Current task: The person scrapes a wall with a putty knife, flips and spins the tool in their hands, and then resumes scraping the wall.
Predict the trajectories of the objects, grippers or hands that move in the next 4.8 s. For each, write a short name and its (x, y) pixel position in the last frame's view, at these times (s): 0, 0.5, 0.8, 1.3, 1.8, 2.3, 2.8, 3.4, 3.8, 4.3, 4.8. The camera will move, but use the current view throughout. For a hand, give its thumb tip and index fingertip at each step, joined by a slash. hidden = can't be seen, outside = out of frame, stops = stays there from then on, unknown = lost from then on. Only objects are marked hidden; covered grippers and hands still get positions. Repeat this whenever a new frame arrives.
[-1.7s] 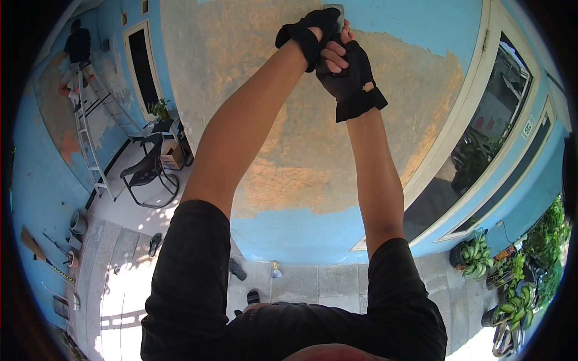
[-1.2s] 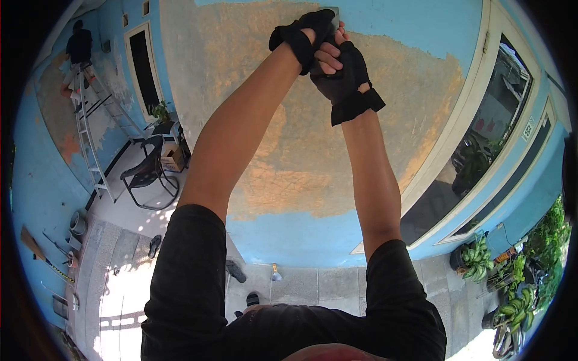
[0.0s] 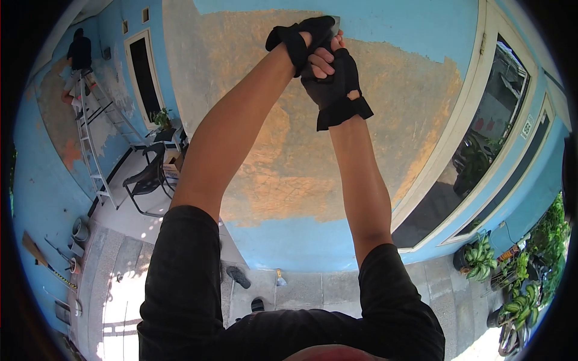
metal putty knife with dark handle: (332, 35) (333, 35) (334, 38) (335, 39) (339, 39) (339, 41) (338, 39) (338, 39) (339, 36) (343, 46) (343, 45)
left hand: (333, 21)/(339, 35) (335, 22)/(340, 38) (335, 26)/(341, 41) (339, 23)/(343, 37) (338, 22)/(342, 34) (339, 24)/(345, 37) (337, 24)/(342, 36) (336, 21)/(342, 33) (340, 28)/(344, 40) stops
right hand: (338, 41)/(343, 36) (337, 44)/(342, 38) (339, 45)/(342, 40) (338, 41)/(343, 41) (344, 41)/(346, 44) (344, 45)/(348, 42) (342, 43)/(346, 41) (340, 41)/(345, 41) (343, 43)/(344, 49) (347, 51)/(351, 45) (347, 53)/(351, 51)

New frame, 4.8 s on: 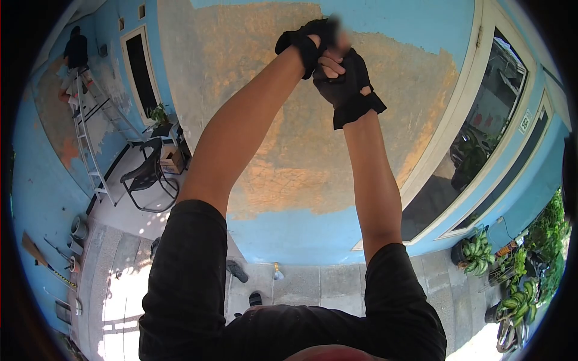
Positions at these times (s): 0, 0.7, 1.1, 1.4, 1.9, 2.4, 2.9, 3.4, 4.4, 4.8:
metal putty knife with dark handle: (336, 36) (338, 93) (329, 216) (309, 222) (304, 217) (306, 223) (329, 238) (363, 227) (325, 192) (347, 70)
left hand: (337, 20)/(341, 34) (336, 73)/(344, 91) (328, 245)/(317, 216) (313, 234)/(328, 236) (275, 230)/(303, 229) (261, 236)/(283, 241) (267, 244)/(289, 247) (326, 240)/(340, 238) (325, 185)/(334, 196) (338, 56)/(356, 74)
right hand: (339, 43)/(343, 41) (346, 102)/(347, 101) (325, 234)/(330, 221) (311, 238)/(316, 224) (301, 236)/(306, 220) (299, 238)/(307, 224) (318, 256)/(329, 242) (354, 244)/(364, 230) (342, 212)/(337, 212) (360, 84)/(357, 72)

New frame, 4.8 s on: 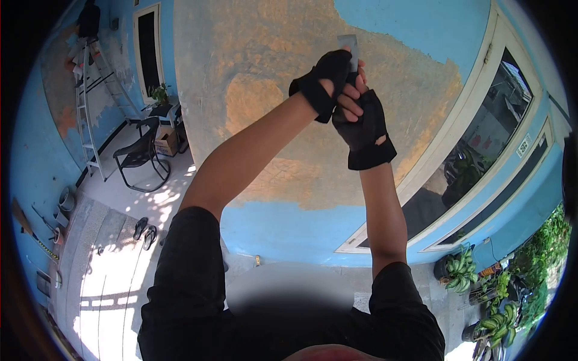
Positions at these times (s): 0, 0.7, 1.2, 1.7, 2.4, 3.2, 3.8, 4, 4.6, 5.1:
metal putty knife with dark handle: (351, 63) (349, 37) (346, 32) (346, 35) (347, 22) (346, 17) (344, 28) (348, 30) (304, 213) (302, 232)
left hand: (345, 49)/(360, 69) (349, 28)/(358, 44) (343, 16)/(354, 31) (342, 20)/(350, 32) (348, 12)/(352, 27) (347, 5)/(355, 20) (339, 20)/(344, 35) (346, 20)/(351, 37) (291, 205)/(310, 212) (290, 229)/(311, 234)
right hand: (362, 78)/(361, 66) (356, 45)/(358, 35) (350, 38)/(353, 28) (347, 42)/(350, 35) (348, 31)/(353, 26) (345, 25)/(351, 21) (348, 33)/(351, 34) (348, 37)/(354, 35) (302, 216)/(306, 209) (301, 246)/(308, 237)

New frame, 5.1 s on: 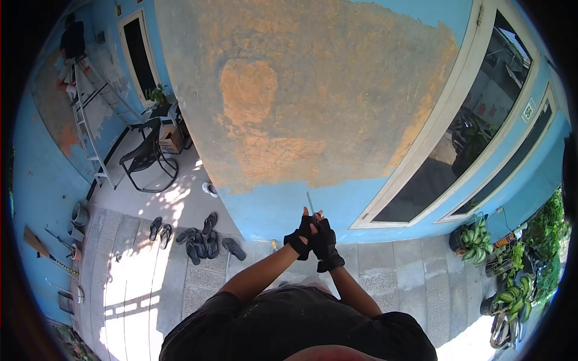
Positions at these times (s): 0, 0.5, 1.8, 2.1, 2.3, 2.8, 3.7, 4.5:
metal putty knife with dark handle: (312, 209) (332, 238) (337, 338) (332, 348) (354, 349) (404, 314) (393, 318) (337, 310)
left hand: (301, 208)/(322, 212) (318, 241)/(344, 245) (323, 348)/(344, 340) (330, 355)/(333, 335) (359, 352)/(367, 338) (382, 337)/(408, 319) (403, 318)/(408, 313) (347, 305)/(346, 296)
right hand: (313, 224)/(318, 214) (330, 254)/(336, 242) (337, 349)/(342, 338) (335, 359)/(338, 348) (364, 359)/(362, 349) (403, 323)/(405, 317) (411, 294)/(393, 308) outside/(380, 344)

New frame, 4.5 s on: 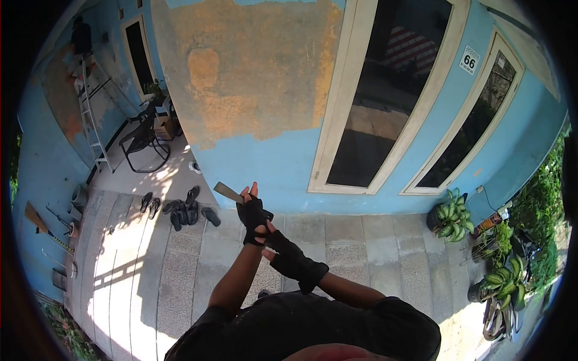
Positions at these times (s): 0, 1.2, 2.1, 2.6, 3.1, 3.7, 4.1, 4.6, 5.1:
metal putty knife with dark handle: (238, 198) (250, 177) (287, 186) (285, 170) (253, 184) (255, 168) (253, 176) (321, 170) (339, 149)
left hand: (245, 193)/(248, 188) (259, 178)/(267, 166) (248, 186)/(277, 187) (267, 204)/(270, 179) (290, 278)/(307, 275) (266, 230)/(292, 221) (258, 212)/(296, 225) (227, 184)/(247, 187) (251, 156)/(271, 157)
right hand: (264, 254)/(265, 227) (366, 189)/(325, 170) (285, 201)/(285, 200) (280, 177)/(279, 177) (260, 190)/(261, 190) (257, 175)/(259, 175) (257, 188)/(256, 178) (314, 190)/(321, 174) (348, 163)/(333, 146)

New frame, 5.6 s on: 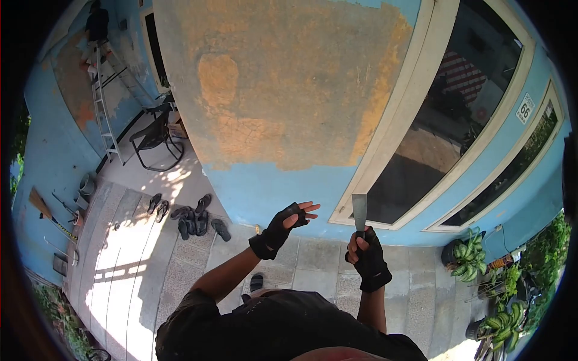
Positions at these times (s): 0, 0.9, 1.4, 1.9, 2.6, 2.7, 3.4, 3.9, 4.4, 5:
metal putty knife with dark handle: (360, 226) (271, 21) (269, 9) outside (264, 6) (265, 6) (263, 5) (264, 5) (271, 5) (264, 1)
left hand: (297, 214)/(312, 202) (268, 8)/(284, 19) outside/(280, 10) outside outside/(270, 1) outside/(274, 4) outside/(271, 5) outside/(272, 2) outside/(280, 2) outside
right hand: (360, 238)/(358, 230) (278, 19)/(272, 20) (272, 7)/(271, 6) outside (266, 4)/(262, 8) (269, 4)/(265, 8) (267, 4)/(261, 4) (264, 2)/(259, 3) (266, 5)/(261, 3) outside/(256, 5)

